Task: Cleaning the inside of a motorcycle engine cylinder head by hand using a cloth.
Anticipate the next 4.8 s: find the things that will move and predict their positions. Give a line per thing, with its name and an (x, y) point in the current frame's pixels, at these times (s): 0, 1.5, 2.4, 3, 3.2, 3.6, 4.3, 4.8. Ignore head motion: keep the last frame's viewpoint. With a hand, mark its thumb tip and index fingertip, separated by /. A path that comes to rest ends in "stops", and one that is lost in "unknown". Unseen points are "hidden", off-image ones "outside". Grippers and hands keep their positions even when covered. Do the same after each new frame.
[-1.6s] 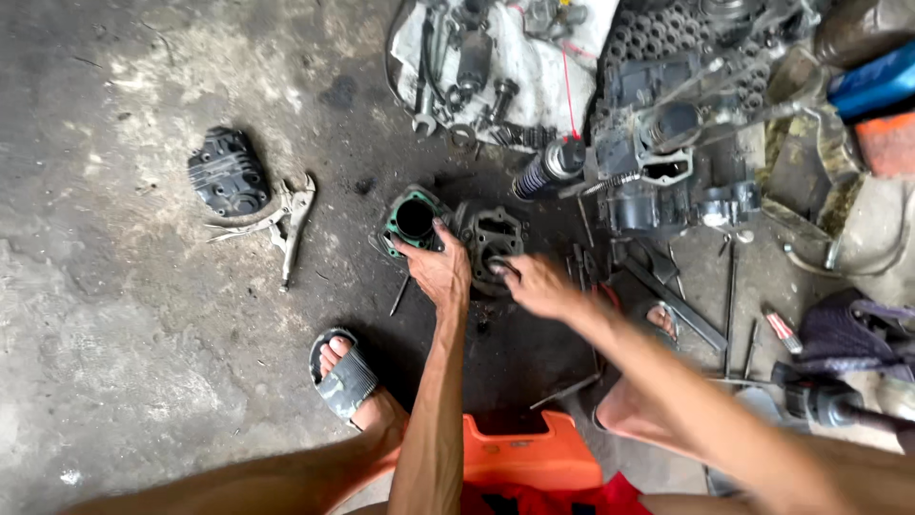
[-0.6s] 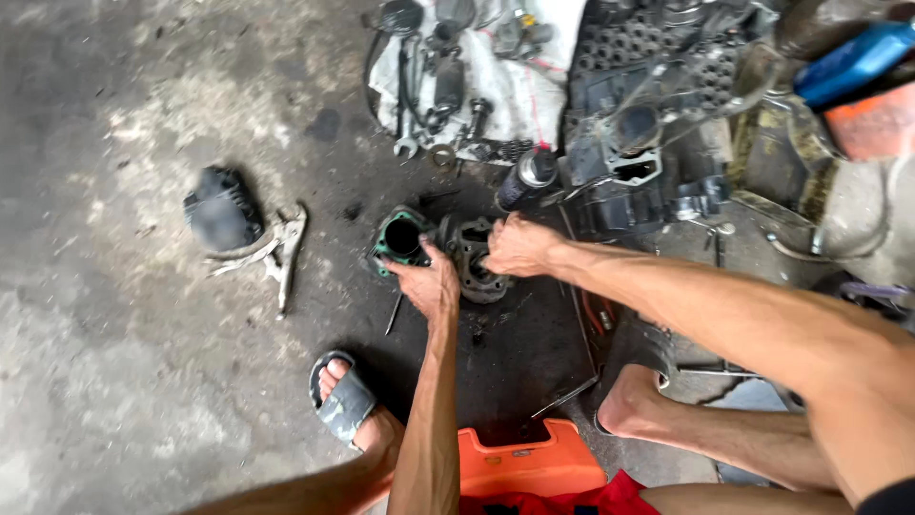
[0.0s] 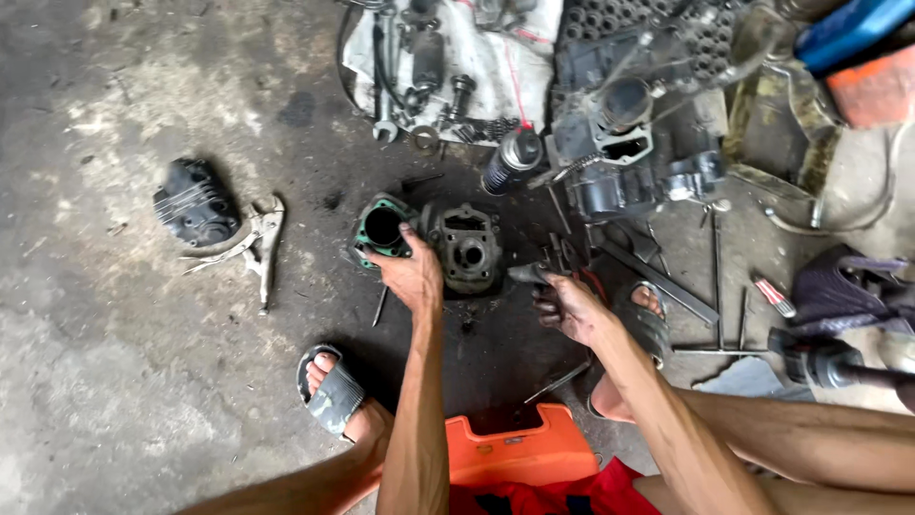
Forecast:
finned metal cylinder head: (469, 250) (469, 250) (469, 250) (469, 250) (469, 250) (476, 258) (479, 279) (430, 259)
small dark gray cloth: (528, 273) (494, 251) (481, 263) (515, 270) (512, 258) hidden hidden hidden
left hand: (407, 227)/(370, 247) (406, 230)/(368, 245) (406, 231)/(369, 247) (405, 230)/(370, 248) (408, 231)/(370, 248) (411, 244)/(379, 254) (439, 298)/(460, 315) (383, 306)/(401, 307)
right hand: (535, 271)/(538, 283) (492, 251)/(495, 245) (485, 264)/(484, 258) (513, 275)/(520, 246) (504, 283)/(499, 262) (507, 253)/(516, 249) (499, 253)/(512, 252) (455, 227)/(459, 221)

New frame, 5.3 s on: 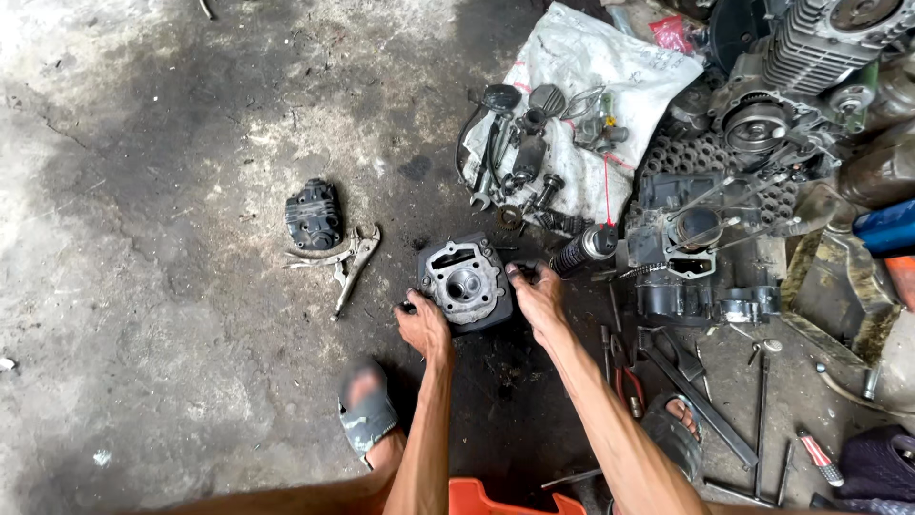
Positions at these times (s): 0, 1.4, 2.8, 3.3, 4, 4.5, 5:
finned metal cylinder head: (467, 283) (441, 291) (449, 276) stops
left hand: (412, 294)/(406, 310) (474, 335)/(398, 322) (472, 306)/(421, 295) (466, 313)/(423, 303) (471, 307)/(402, 306) (464, 306)/(404, 308) (460, 306)/(396, 298)
right hand: (511, 266)/(514, 268) (452, 305)/(481, 287) (452, 287)/(496, 256) (450, 294)/(511, 258) (457, 282)/(478, 272) (465, 285)/(485, 272) (466, 280)/(501, 255)

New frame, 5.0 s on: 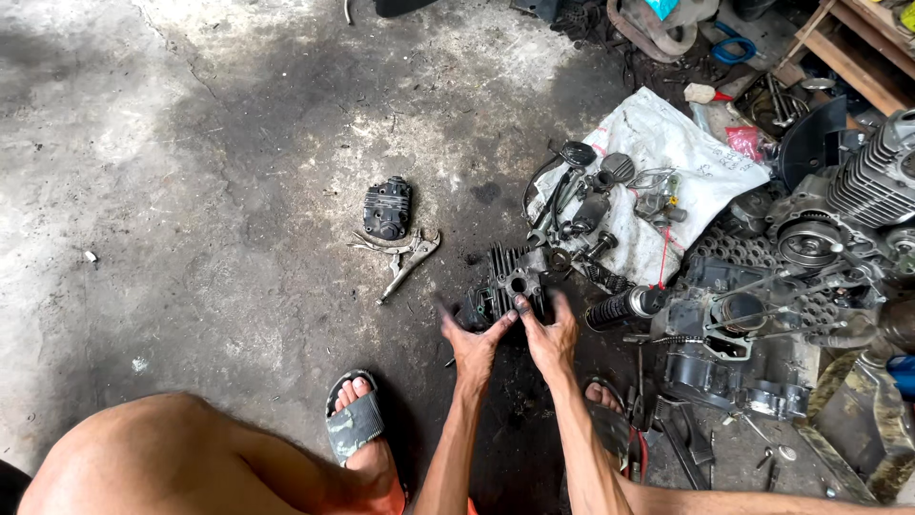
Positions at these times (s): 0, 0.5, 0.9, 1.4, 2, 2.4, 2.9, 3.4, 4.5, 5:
left hand: (515, 313)/(453, 294) (513, 313)/(477, 296) (516, 312)/(459, 298) (513, 311)/(440, 286) (513, 307)/(471, 292) (516, 310)/(474, 293) (510, 309)/(487, 300) (511, 311)/(464, 309) (515, 304)/(466, 299) (507, 308)/(490, 300)
right hand: (522, 294)/(557, 283) (517, 301)/(573, 292) (519, 296)/(537, 290) (520, 296)/(536, 290) (521, 298)/(544, 288) (523, 296)/(567, 280) (524, 297)/(560, 281) (525, 301)/(548, 290) (522, 292)/(571, 277) (518, 291)/(574, 277)

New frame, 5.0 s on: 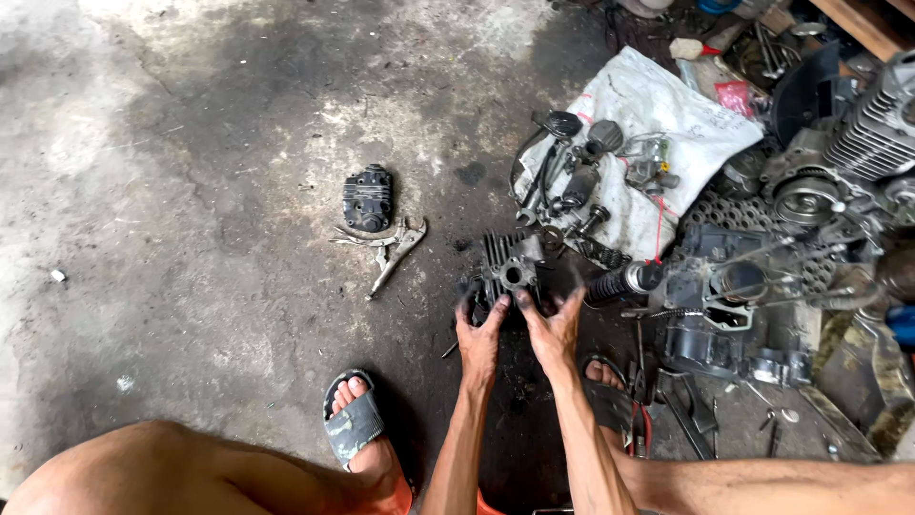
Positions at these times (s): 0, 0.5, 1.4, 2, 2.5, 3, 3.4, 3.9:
left hand: (503, 296)/(484, 287) (504, 293)/(483, 285) (514, 294)/(462, 284) (512, 296)/(450, 297) (507, 295)/(464, 296) (508, 295)/(482, 297) (515, 296)/(453, 296) (513, 299)/(454, 301)
right hand: (513, 278)/(571, 258) (515, 288)/(565, 260) (521, 286)/(559, 264) (520, 286)/(538, 277) (520, 282)/(554, 270) (518, 281)/(559, 268) (522, 288)/(536, 289) (523, 285)/(549, 275)

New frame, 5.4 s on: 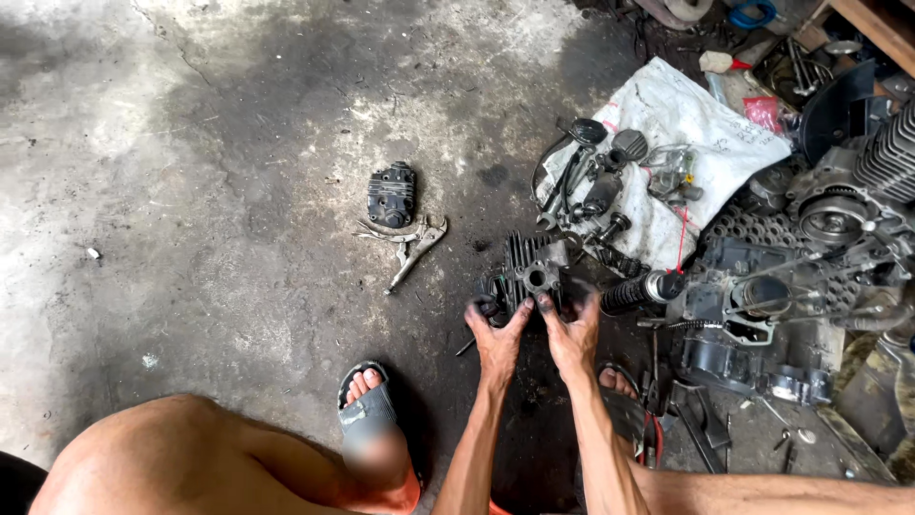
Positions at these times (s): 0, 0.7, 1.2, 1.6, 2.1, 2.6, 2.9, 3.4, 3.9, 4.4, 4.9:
left hand: (530, 301)/(499, 300) (531, 302)/(471, 288) (534, 294)/(450, 279) (530, 300)/(470, 279) (534, 297)/(470, 279) (530, 297)/(465, 274) (515, 298)/(458, 275) (516, 296)/(476, 272) (519, 296)/(475, 270) (520, 296)/(469, 269) (521, 287)/(483, 271)
right hand: (535, 285)/(561, 275) (538, 289)/(550, 291) (538, 285)/(569, 272) (534, 289)/(552, 285) (535, 288)/(552, 288) (532, 289)/(548, 287) (531, 292)/(541, 295) (532, 291)/(547, 289) (530, 293)/(555, 278) (533, 293)/(569, 269) (528, 289)/(558, 280)

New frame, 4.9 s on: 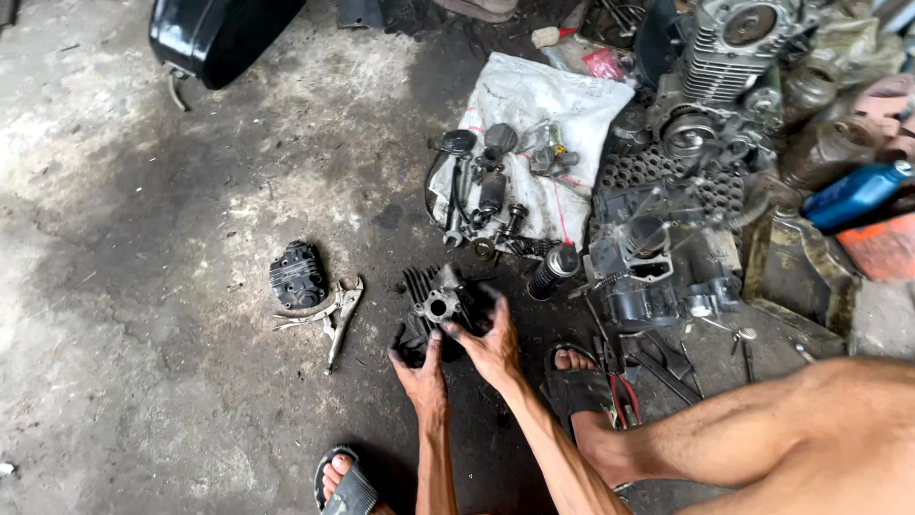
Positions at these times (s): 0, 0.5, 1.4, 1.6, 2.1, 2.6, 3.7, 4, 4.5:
left hand: (433, 326)/(399, 322) (434, 323)/(398, 338) (436, 331)/(410, 329) (445, 332)/(389, 344) (442, 330)/(395, 332) (432, 332)/(404, 331) (442, 332)/(408, 344) (436, 330)/(407, 337) (443, 333)/(391, 339)
right hand: (443, 324)/(473, 301) (440, 329)/(464, 314) (443, 323)/(474, 295) (449, 326)/(464, 317) (459, 322)/(493, 285) (455, 321)/(462, 310) (455, 319)/(483, 283) (452, 321)/(484, 285) (454, 321)/(470, 322)

